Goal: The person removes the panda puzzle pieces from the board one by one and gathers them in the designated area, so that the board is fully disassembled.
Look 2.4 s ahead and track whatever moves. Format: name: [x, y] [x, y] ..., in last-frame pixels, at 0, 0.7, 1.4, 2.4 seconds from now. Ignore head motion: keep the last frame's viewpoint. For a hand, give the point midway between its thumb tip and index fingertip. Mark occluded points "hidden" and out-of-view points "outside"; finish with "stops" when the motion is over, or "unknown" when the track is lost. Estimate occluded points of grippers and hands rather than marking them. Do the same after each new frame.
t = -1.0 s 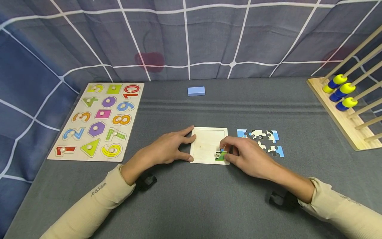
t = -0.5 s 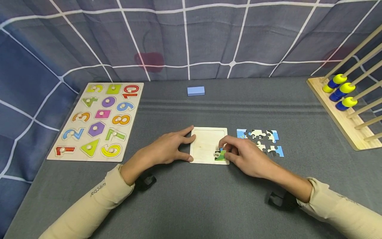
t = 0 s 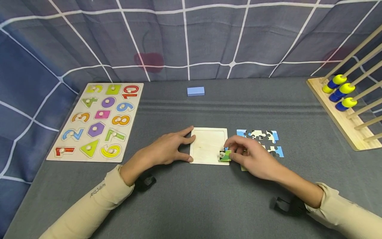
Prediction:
green, black and white panda puzzle corner piece: [225, 155] [259, 162] [282, 171] [279, 168]
right hand: [226, 154] [258, 158] [283, 169] [279, 166]

